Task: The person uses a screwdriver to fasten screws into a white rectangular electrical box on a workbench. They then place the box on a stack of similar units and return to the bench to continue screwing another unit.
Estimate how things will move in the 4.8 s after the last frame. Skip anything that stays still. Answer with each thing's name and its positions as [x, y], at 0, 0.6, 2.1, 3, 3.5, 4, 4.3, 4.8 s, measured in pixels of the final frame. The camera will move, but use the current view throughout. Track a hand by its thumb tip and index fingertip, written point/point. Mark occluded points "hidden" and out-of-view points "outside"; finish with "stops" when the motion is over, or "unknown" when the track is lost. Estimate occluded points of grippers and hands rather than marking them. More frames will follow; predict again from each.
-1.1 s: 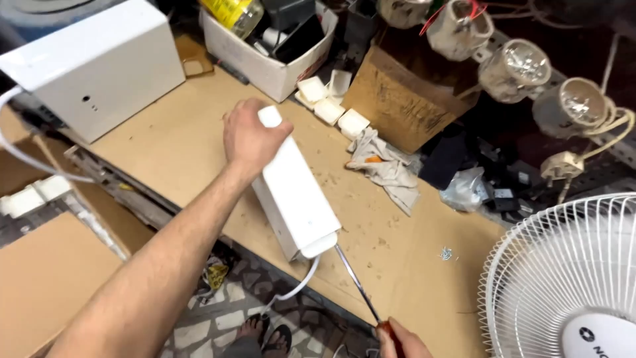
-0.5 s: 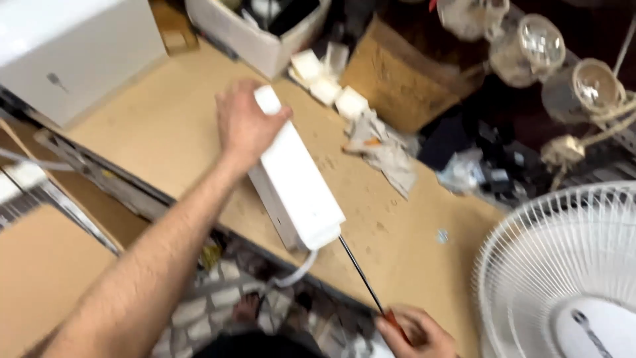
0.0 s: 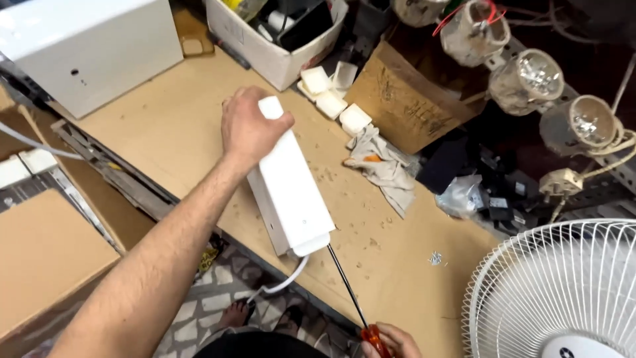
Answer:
long screwdriver with red-orange handle: [358, 307] [365, 306] [371, 303] [371, 307] [366, 297] [365, 300] [359, 303] [363, 309]
left hand: [285, 115]/[266, 98] [275, 123]/[255, 110] [276, 119]/[256, 106] [279, 117]/[258, 104] [281, 112]/[258, 99] [281, 112]/[260, 100] [279, 114]/[259, 100] [279, 108]/[261, 93]
right hand: [367, 339]/[383, 326] [381, 323]/[381, 311] [382, 327]/[390, 313] [393, 320]/[380, 322] [381, 324]/[379, 317] [377, 327]/[375, 322] [376, 319]/[367, 320] [377, 338]/[373, 324]

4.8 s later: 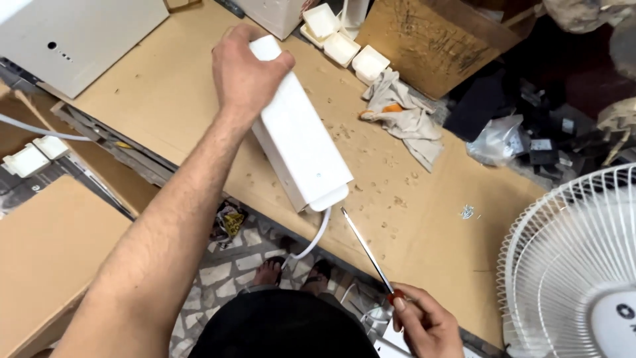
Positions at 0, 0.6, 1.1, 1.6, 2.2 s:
long screwdriver with red-orange handle: [383, 274] [345, 283] [350, 281] [347, 281] [357, 282]
right hand: [398, 304]/[393, 289] [355, 315]/[358, 298] [354, 309]/[360, 294] [350, 302]/[366, 287] [368, 305]/[369, 297]

